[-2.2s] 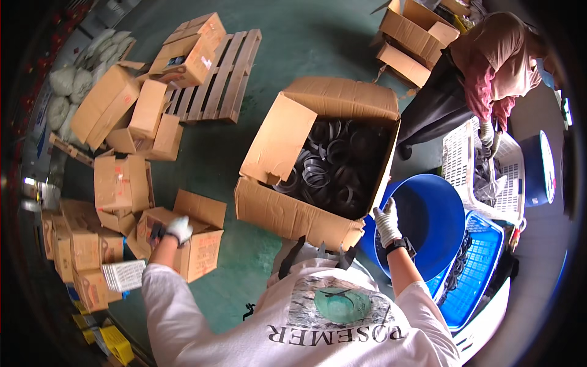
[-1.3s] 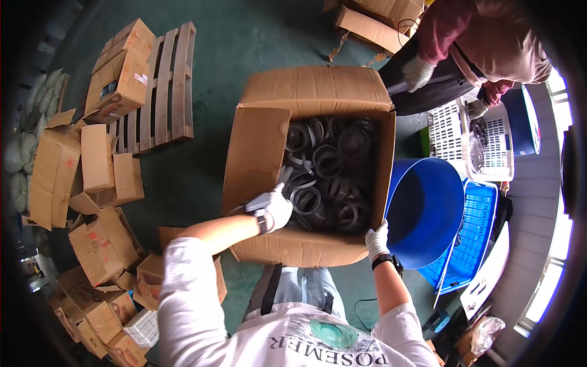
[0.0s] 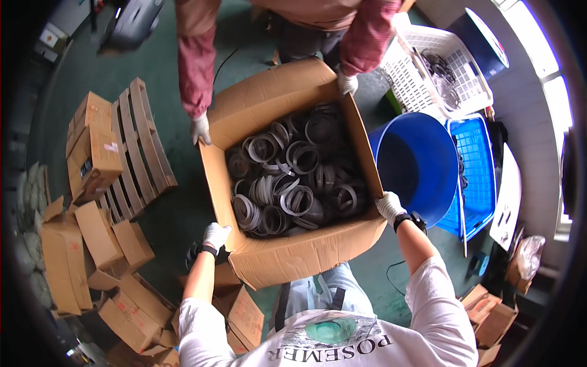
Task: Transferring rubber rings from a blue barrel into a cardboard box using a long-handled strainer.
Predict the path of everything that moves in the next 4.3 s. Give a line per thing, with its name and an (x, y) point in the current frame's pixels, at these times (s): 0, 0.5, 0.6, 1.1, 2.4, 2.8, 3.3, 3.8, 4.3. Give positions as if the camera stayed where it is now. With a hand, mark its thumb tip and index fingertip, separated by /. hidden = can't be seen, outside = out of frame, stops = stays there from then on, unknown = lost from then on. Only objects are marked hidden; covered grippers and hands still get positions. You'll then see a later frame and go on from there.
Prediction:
large open cardboard box: (292, 174) (286, 169) (284, 167) (294, 197) (393, 236) (371, 221) (353, 211) (318, 207) (378, 223)
left hand: (229, 227)/(221, 232) (208, 231)/(196, 236) (207, 233)/(194, 238) (243, 286)/(221, 289) (385, 292)/(365, 309) (290, 334)/(251, 329) (237, 322)/(234, 292) (277, 339)/(263, 309) (288, 342)/(269, 312)
right hand: (376, 198)/(375, 198) (368, 201)/(367, 200) (366, 200)/(365, 199) (361, 200)/(359, 197) (368, 317)/(361, 305) (397, 317)/(389, 307) (415, 311)/(406, 296) unknown

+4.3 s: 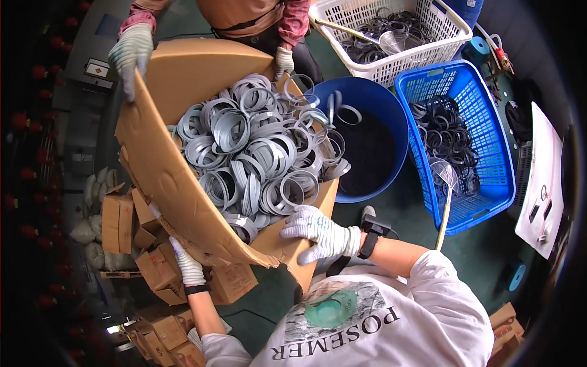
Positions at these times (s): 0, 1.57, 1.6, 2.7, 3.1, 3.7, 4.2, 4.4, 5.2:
large open cardboard box: (225, 161) (226, 164) (226, 163) (228, 162) (231, 162) (228, 159) (231, 157) (231, 156) (232, 150)
right hand: (300, 263)/(285, 234) (311, 260)/(302, 241) (310, 258)/(303, 239) (304, 259)/(296, 246) (303, 260)/(294, 247) (313, 252)/(303, 238) (320, 244)/(310, 231) (321, 241)/(310, 228) (323, 232)/(314, 219)

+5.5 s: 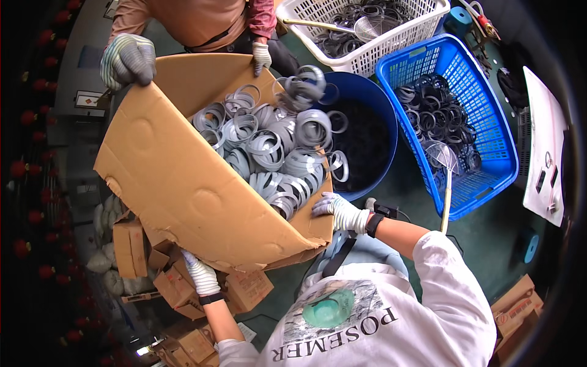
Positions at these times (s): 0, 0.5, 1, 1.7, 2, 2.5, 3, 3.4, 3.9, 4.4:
large open cardboard box: (216, 165) (217, 164) (210, 169) (215, 168) (217, 167) (211, 171) (215, 170) (215, 171) (214, 161) (228, 148)
bunch of gray rubber rings: hidden hidden hidden hidden hidden (287, 129) (323, 123) (351, 157) hidden hidden
left hand: (181, 252)/(186, 236) (175, 246)/(182, 233) (173, 247)/(179, 236) (169, 245)/(178, 236) (171, 246)/(179, 236) (163, 244)/(175, 234) (160, 237)/(172, 225) (160, 233)/(172, 222) (168, 230)/(178, 222) (200, 218)/(207, 214)
right hand: (323, 230)/(313, 219) (316, 232)/(309, 215) (293, 198)/(279, 182) (298, 155)/(300, 133) (289, 165)/(279, 145) (286, 147)/(283, 129) (322, 129)/(325, 129) (356, 147)/(359, 144) (288, 188)/(277, 175) (273, 185)/(275, 179)

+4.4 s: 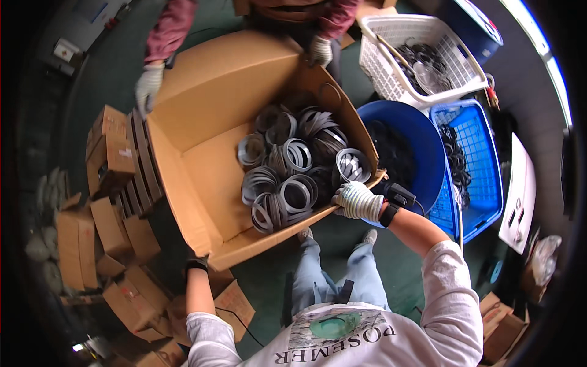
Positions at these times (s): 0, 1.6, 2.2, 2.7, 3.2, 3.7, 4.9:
large open cardboard box: (257, 154) (244, 165) (280, 180) stops
long-handled wire strainer: (457, 197) (457, 197) (457, 197) (454, 209) (467, 208) (454, 180) (416, 202)
left hand: (191, 235)/(197, 230) (261, 280)/(265, 281) (272, 259)/(274, 260) (312, 279)/(309, 279) (329, 270)/(326, 270) (330, 257)/(328, 257) (324, 264)/(326, 263)
right hand: (335, 212)/(335, 204) (310, 191)/(311, 188) (423, 252)/(430, 248) (440, 248)/(447, 244) (444, 253)/(445, 250) (457, 256)/(462, 235) (444, 255)/(442, 230)

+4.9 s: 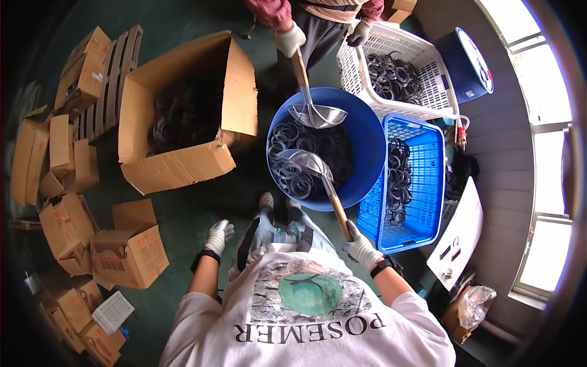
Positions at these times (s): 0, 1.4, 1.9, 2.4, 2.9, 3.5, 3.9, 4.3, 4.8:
long-handled wire strainer: (327, 183) (312, 177) (317, 172) (315, 165) (349, 178) (326, 178) (348, 165) (343, 159) (321, 166)
left hand: (223, 221)/(226, 221) (254, 271)/(256, 275) (241, 272)/(247, 273) (244, 274)/(248, 273) (249, 262)/(253, 262) (246, 274)/(251, 276) (244, 259)/(248, 259) (249, 268)/(250, 267) (235, 244)/(237, 244)
right hand: (345, 248)/(349, 222) (328, 195)/(324, 190) (350, 190)/(345, 181) (332, 180)/(328, 176) (393, 208)/(384, 194) (352, 200)/(348, 197) (384, 195)/(377, 184) (370, 172)/(366, 170) (344, 192)/(341, 180)

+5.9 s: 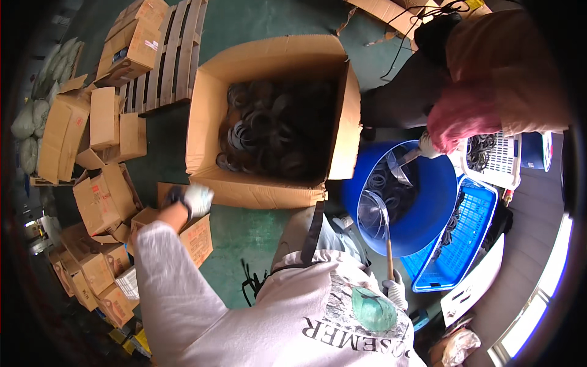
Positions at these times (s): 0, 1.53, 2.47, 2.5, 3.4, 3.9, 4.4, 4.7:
long-handled wire strainer: (386, 231) (375, 237) (404, 243) (404, 243) (398, 245) (387, 236) (381, 217) (379, 209)
bunch of gray rubber rings: hidden (301, 165) (381, 179) (386, 181) (406, 168) hidden hidden hidden
left hand: (214, 202)/(211, 199) (303, 160)/(306, 149) (379, 175)/(388, 157) (386, 179)/(393, 160) (392, 180)/(406, 168) (317, 162)/(317, 151) (296, 179)/(292, 146) (305, 178)/(292, 150)
right hand: (385, 283)/(394, 270) (364, 293)/(376, 280) (374, 295)/(380, 285) (373, 295)/(379, 285) (363, 289)/(369, 279) (366, 282)/(373, 273) (373, 256)/(378, 248) (374, 247)/(379, 240)

